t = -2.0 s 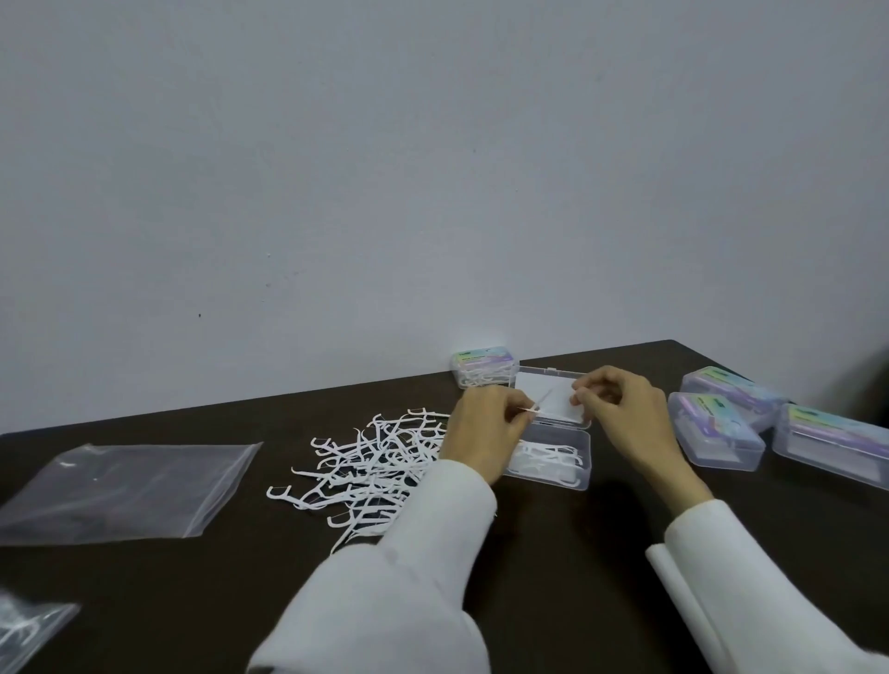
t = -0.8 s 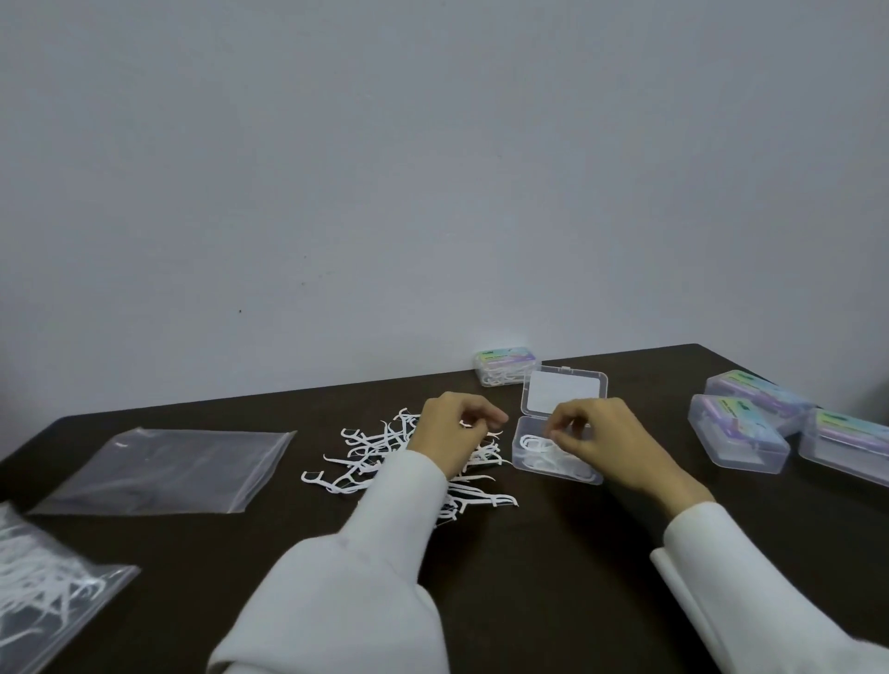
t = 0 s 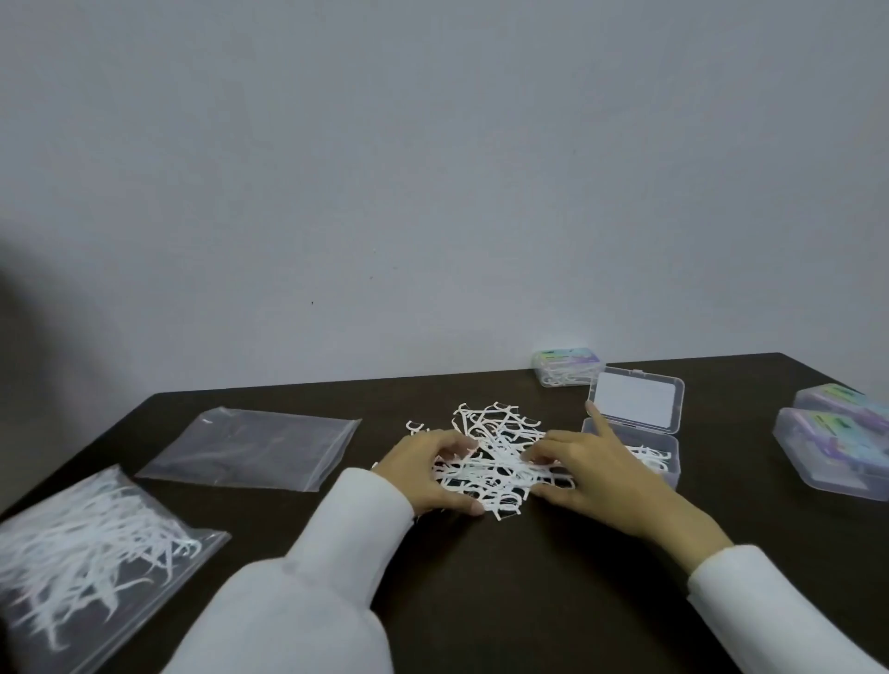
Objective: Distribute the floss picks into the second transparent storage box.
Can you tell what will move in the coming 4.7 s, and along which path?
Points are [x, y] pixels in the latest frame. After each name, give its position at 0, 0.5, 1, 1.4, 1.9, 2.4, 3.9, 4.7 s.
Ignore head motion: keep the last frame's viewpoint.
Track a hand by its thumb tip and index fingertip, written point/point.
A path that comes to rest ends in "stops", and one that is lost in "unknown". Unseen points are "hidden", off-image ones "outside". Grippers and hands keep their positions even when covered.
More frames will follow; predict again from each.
pile of white floss picks: [493, 461] [498, 458] [498, 460] [500, 454] [503, 446] [517, 445] stops
small bunch of white floss picks: hidden hidden hidden hidden [542, 453] [599, 401] [629, 412] hidden
small bunch of white floss picks: hidden hidden hidden [481, 475] [476, 466] [468, 437] [584, 362] [631, 432]
left hand: [482, 504]/[479, 441] [469, 460]/[477, 448] [466, 480]/[475, 452] [469, 472]/[476, 456] [466, 465]/[474, 448] [468, 443]/[470, 434] [585, 373]/[582, 365] [621, 444]/[624, 415]
right hand: [522, 478]/[514, 444] [522, 465]/[517, 445] [527, 480]/[510, 441] [539, 474]/[527, 460] [543, 448]/[533, 444] [603, 407]/[598, 396] [632, 413]/[625, 407] [651, 437]/[648, 429]

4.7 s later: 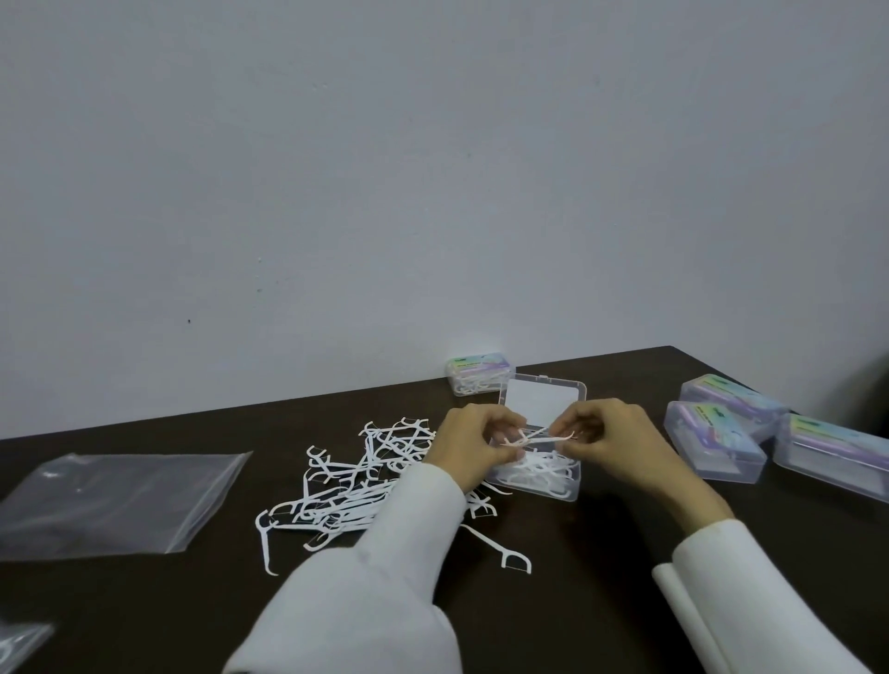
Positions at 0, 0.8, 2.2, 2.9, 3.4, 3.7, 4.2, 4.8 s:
pile of white floss picks: [361, 486] [361, 486] [361, 486] [362, 504] [375, 492] [384, 483] [393, 478] [355, 487]
small bunch of white floss picks: [535, 439] [519, 425] hidden hidden hidden hidden hidden hidden
bunch of white floss picks: hidden hidden hidden hidden hidden [386, 500] [374, 480] [460, 398]
small bunch of white floss picks: hidden hidden hidden hidden hidden hidden [449, 447] [543, 436]
left hand: [526, 453]/[528, 422] [532, 428]/[526, 383] [398, 461]/[418, 447] [276, 536]/[307, 512] [360, 524]/[365, 465] [351, 498]/[361, 477] [345, 477]/[353, 466] [433, 421]/[439, 408]
right hand: [554, 443]/[550, 435] [532, 431]/[535, 428] [482, 471]/[476, 470] [437, 502]/[430, 465] [430, 483]/[423, 472] [437, 483]/[431, 484] [448, 442]/[447, 442] [557, 433]/[548, 437]

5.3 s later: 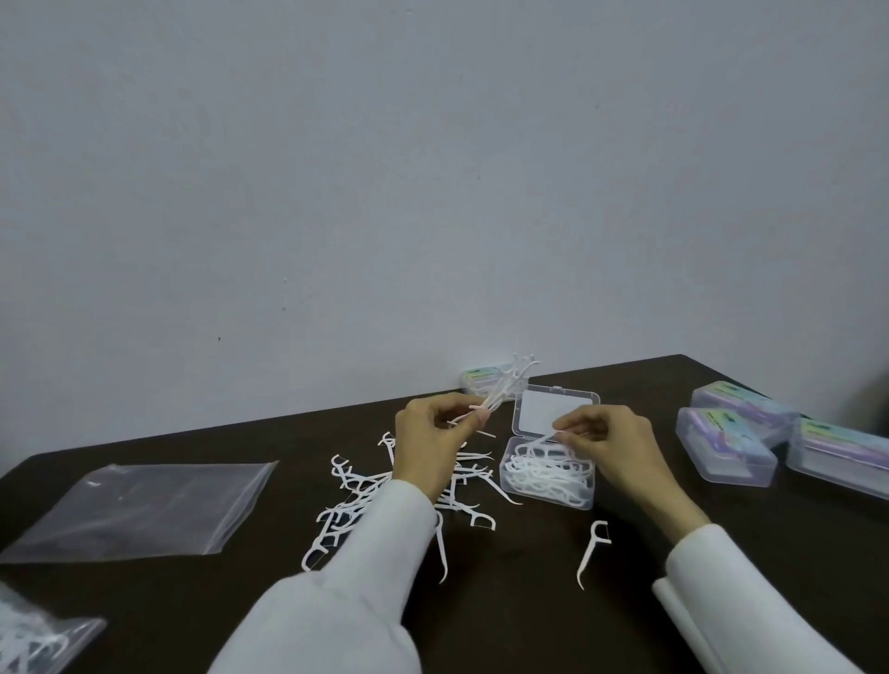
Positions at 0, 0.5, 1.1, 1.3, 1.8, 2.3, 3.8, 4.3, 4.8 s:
bunch of white floss picks: [503, 385] [505, 359] [502, 359] [516, 367] [545, 442] [539, 447] [523, 386] [556, 450] [546, 467]
small bunch of white floss picks: [542, 443] [550, 463] hidden hidden hidden hidden hidden hidden hidden
left hand: [487, 409]/[485, 399] [505, 398]/[509, 389] [510, 394]/[516, 388] [516, 401]/[517, 394] [522, 440]/[523, 432] [520, 437]/[523, 419] [509, 396]/[507, 381] [538, 438]/[548, 428] [519, 447]/[539, 426]
right hand: [556, 432]/[551, 424] [547, 421]/[543, 395] [551, 445]/[549, 439] [562, 443]/[558, 438] [569, 436]/[564, 424] [563, 453]/[552, 436] [547, 431]/[548, 401] [581, 449]/[578, 453] [575, 497]/[563, 497]

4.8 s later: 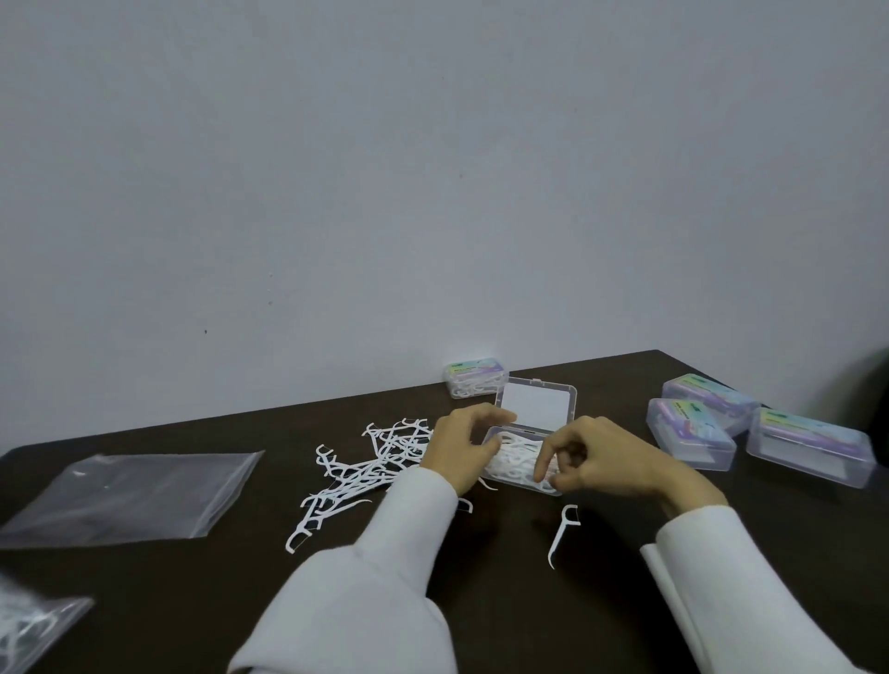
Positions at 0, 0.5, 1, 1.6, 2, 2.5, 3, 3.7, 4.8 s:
pile of white floss picks: [375, 472] [375, 472] [361, 478] [350, 478] [354, 477] [367, 472] [374, 469] [374, 470] [362, 469]
single white floss pick: [561, 531] [523, 536] [404, 502] hidden hidden hidden hidden hidden hidden
bunch of white floss picks: hidden hidden hidden hidden hidden hidden hidden [357, 466] [484, 396]
small bunch of white floss picks: hidden hidden hidden hidden hidden hidden hidden [426, 463] [539, 439]
left hand: [496, 435]/[515, 415] [374, 479]/[395, 459] [327, 511]/[331, 493] [332, 513]/[340, 466] [358, 508]/[355, 446] [361, 490]/[364, 460] [354, 491]/[362, 474] [344, 472]/[351, 462] [475, 410]/[478, 400]
right hand: [548, 480]/[535, 480] [527, 532]/[529, 536] [432, 497]/[439, 493] [404, 484]/[405, 446] [392, 484]/[403, 435] [416, 474]/[410, 455] [400, 490]/[423, 468] [422, 458]/[426, 460] [546, 445]/[539, 422]

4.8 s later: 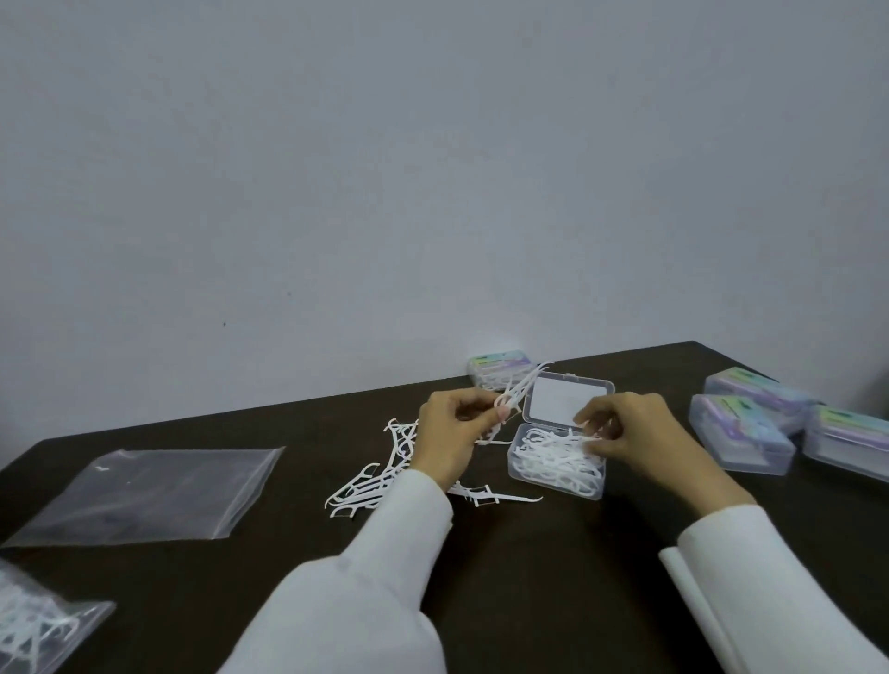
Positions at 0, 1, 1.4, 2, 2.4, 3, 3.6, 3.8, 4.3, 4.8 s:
bunch of white floss picks: [515, 392] [521, 384] [517, 380] [516, 378] [515, 380] [529, 401] [553, 444] hidden hidden hidden
small bunch of white floss picks: [574, 438] [606, 404] [577, 433] [553, 416] [567, 435] [563, 454] hidden hidden hidden hidden
left hand: [506, 407]/[508, 396] [516, 397]/[515, 386] [512, 393]/[512, 384] [508, 391]/[507, 383] [506, 394]/[506, 383] [524, 409]/[525, 397] [555, 453]/[542, 401] [538, 443]/[531, 399] [518, 447]/[520, 417] [517, 422]/[524, 405]
right hand: [581, 445]/[573, 420] [613, 397]/[618, 384] [582, 422]/[581, 413] [569, 415]/[571, 408] [582, 428]/[575, 426] [598, 417]/[579, 402] [586, 430]/[582, 423] [589, 436]/[583, 426] [589, 435]/[579, 418] [580, 435]/[571, 424]

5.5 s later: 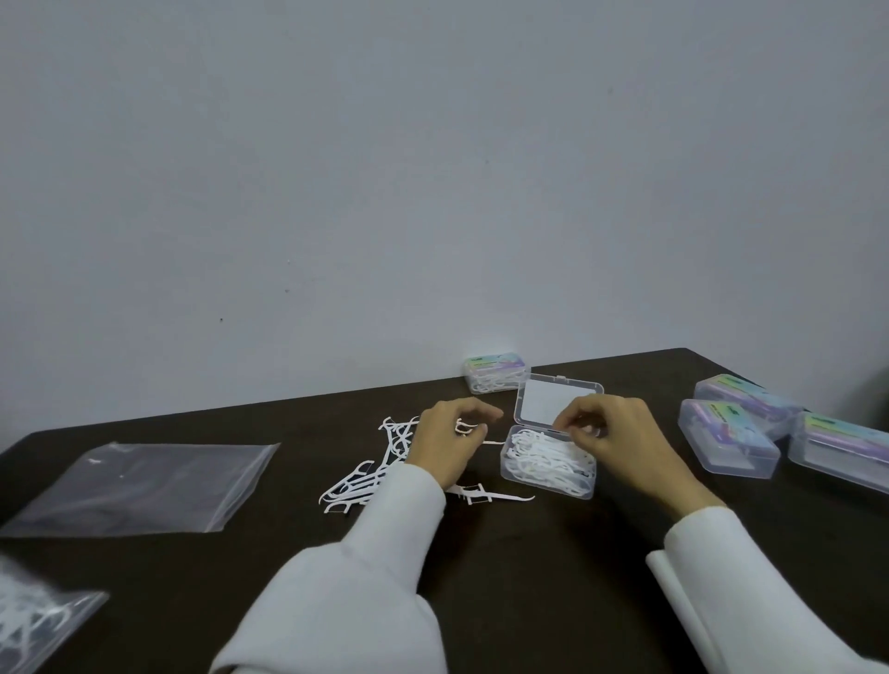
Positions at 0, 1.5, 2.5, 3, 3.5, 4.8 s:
pile of white floss picks: [386, 472] [383, 456] [407, 462] stops
small bunch of white floss picks: hidden [379, 469] [385, 438] [431, 408] [528, 429] [534, 445]
bunch of white floss picks: hidden [421, 457] [460, 429] [504, 410] [575, 383] [568, 411]
left hand: [483, 419]/[505, 410] [366, 462]/[375, 449] [371, 443]/[374, 437] [424, 416]/[426, 417] [521, 409]/[523, 401] [526, 432]/[545, 427]
right hand: [564, 427]/[552, 425] [417, 454]/[422, 432] [457, 433]/[461, 425] [492, 414]/[498, 406] [573, 384]/[575, 372] [567, 409]/[559, 391]

